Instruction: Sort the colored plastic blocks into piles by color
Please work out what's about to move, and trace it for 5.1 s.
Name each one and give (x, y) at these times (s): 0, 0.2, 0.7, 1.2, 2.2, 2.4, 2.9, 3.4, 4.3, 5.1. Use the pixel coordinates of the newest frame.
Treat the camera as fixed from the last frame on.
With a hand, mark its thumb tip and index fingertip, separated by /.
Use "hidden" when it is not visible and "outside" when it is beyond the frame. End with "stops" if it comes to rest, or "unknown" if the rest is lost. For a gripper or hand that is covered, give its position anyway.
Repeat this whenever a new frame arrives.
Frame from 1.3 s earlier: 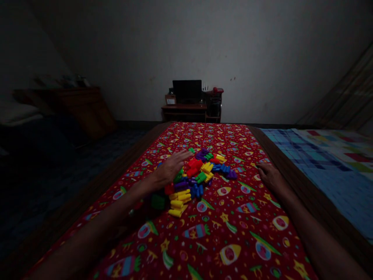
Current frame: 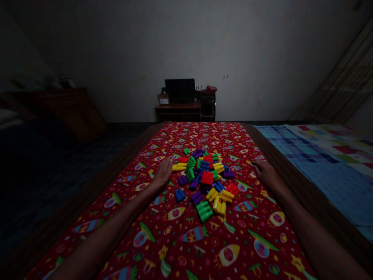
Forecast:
blue two-stud block: (180, 195) (180, 195) (180, 195) (180, 195) (180, 195) (180, 195) (179, 194) (179, 194) (190, 183) (190, 183)
yellow plastic block: hidden hidden hidden hidden hidden hidden hidden (225, 161) (219, 152) (243, 146)
red plastic block: (207, 179) (209, 183) (201, 162) stops

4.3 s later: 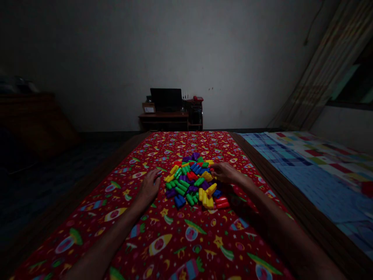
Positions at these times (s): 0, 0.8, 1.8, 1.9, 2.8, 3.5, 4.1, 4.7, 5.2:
yellow plastic block: (212, 189) (212, 189) (212, 189) (212, 189) (212, 189) (208, 190) (239, 161) hidden hidden
yellow plastic block: (210, 163) (233, 155) hidden hidden hidden hidden hidden hidden hidden
yellow plastic block: (207, 177) (207, 177) (207, 177) (207, 177) (232, 157) (237, 162) hidden hidden hidden
left hand: (158, 177)/(161, 171) (159, 179)/(164, 176) (160, 179)/(165, 177) (160, 179)/(165, 177) (160, 179)/(165, 177) (160, 179)/(166, 178) (160, 179)/(165, 178) (169, 177)/(171, 170) (164, 171)/(167, 167)
right hand: (212, 175)/(211, 175) (230, 155)/(229, 152) (234, 152)/(233, 151) (227, 153)/(225, 153) (233, 154)/(233, 154) (209, 197)/(204, 193) (243, 157)/(240, 157) (200, 170)/(193, 168) (200, 173)/(203, 176)

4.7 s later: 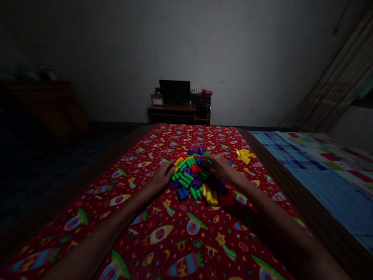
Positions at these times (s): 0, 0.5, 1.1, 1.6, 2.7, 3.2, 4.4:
yellow plastic block: (212, 198) (212, 198) (212, 198) (212, 198) (212, 198) (212, 198) (201, 183)
yellow plastic block: (172, 170) (171, 171) (176, 171) (174, 170) (174, 171) (179, 162) (236, 155)
yellow plastic block: (178, 162) (178, 162) (183, 167) (181, 165) (233, 145) hidden hidden
yellow plastic block: hidden (205, 169) (219, 154) (231, 142) hidden hidden hidden
left hand: (173, 168)/(176, 162) (168, 163)/(172, 159) (185, 169)/(184, 167) (183, 169)/(182, 165) (178, 170)/(176, 171) (180, 163)/(178, 158) (194, 188)/(202, 181)
right hand: (205, 164)/(198, 162) (205, 167)/(208, 171) (207, 170)/(201, 171) (236, 145)/(232, 141) (235, 144)/(234, 144) (233, 145)/(232, 150) (240, 148)/(237, 150)

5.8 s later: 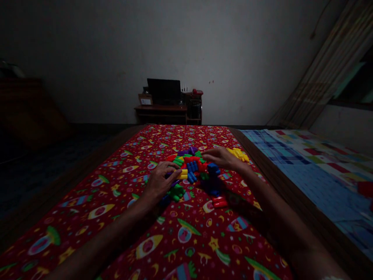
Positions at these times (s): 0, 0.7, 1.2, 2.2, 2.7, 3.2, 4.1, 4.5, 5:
green three-stud block: (154, 194) (154, 194) (154, 194) (154, 194) (154, 194) (154, 194) (154, 194) (154, 194) (142, 209)
purple plastic block: hidden hidden hidden hidden hidden (210, 185) (210, 185) (210, 186) (201, 202)
left hand: (181, 170)/(179, 176) (175, 156)/(178, 154) (183, 154)/(182, 155) (196, 167)/(199, 163) (185, 163)/(185, 166) (173, 152)/(177, 154) (178, 146)/(179, 144) (205, 155)/(201, 159) (166, 171)/(173, 165)

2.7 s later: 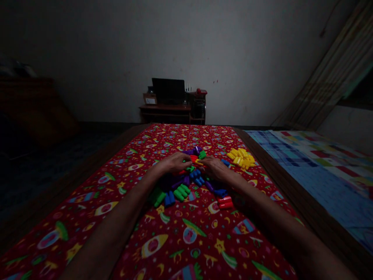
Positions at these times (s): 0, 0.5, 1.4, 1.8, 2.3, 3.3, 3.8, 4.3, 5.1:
green three-stud block: (157, 198) (157, 198) (157, 198) (157, 198) (149, 207) (152, 204) stops
blue plastic block: hidden hidden hidden hidden hidden (191, 172) (211, 154) (215, 153) (215, 153)
blue plastic block: hidden hidden hidden hidden hidden hidden (190, 175) (190, 175) (209, 157)
purple plastic block: hidden (215, 185) (215, 185) (215, 186) (206, 202) (186, 205) stops
left hand: (190, 162)/(189, 165) (178, 151)/(181, 153) (183, 145)/(184, 143) (209, 155)/(205, 159) (171, 170)/(177, 163) (161, 159)/(168, 158) (162, 159)/(169, 162) stops
right hand: (202, 167)/(198, 165) (217, 152)/(216, 153) (208, 158)/(205, 160) (211, 153)/(203, 153) (209, 161)/(200, 157) (191, 176)/(189, 175) (214, 152)/(211, 157) (200, 167)/(195, 165) (207, 162)/(209, 154)

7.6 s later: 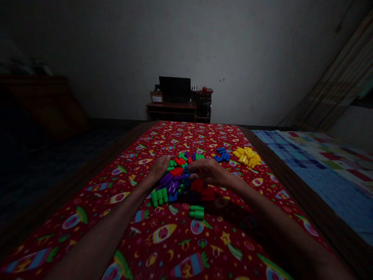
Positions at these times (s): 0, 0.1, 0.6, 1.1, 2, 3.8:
blue plastic block: (186, 170) (202, 157) (217, 156) (218, 156) hidden hidden
blue plastic block: hidden (188, 179) (188, 179) (190, 178) (217, 155) (217, 157)
right hand: (190, 177)/(187, 175) (206, 156)/(203, 155) (218, 156)/(211, 154) (189, 185)/(186, 176) (221, 156)/(215, 149) (171, 207)/(169, 207)

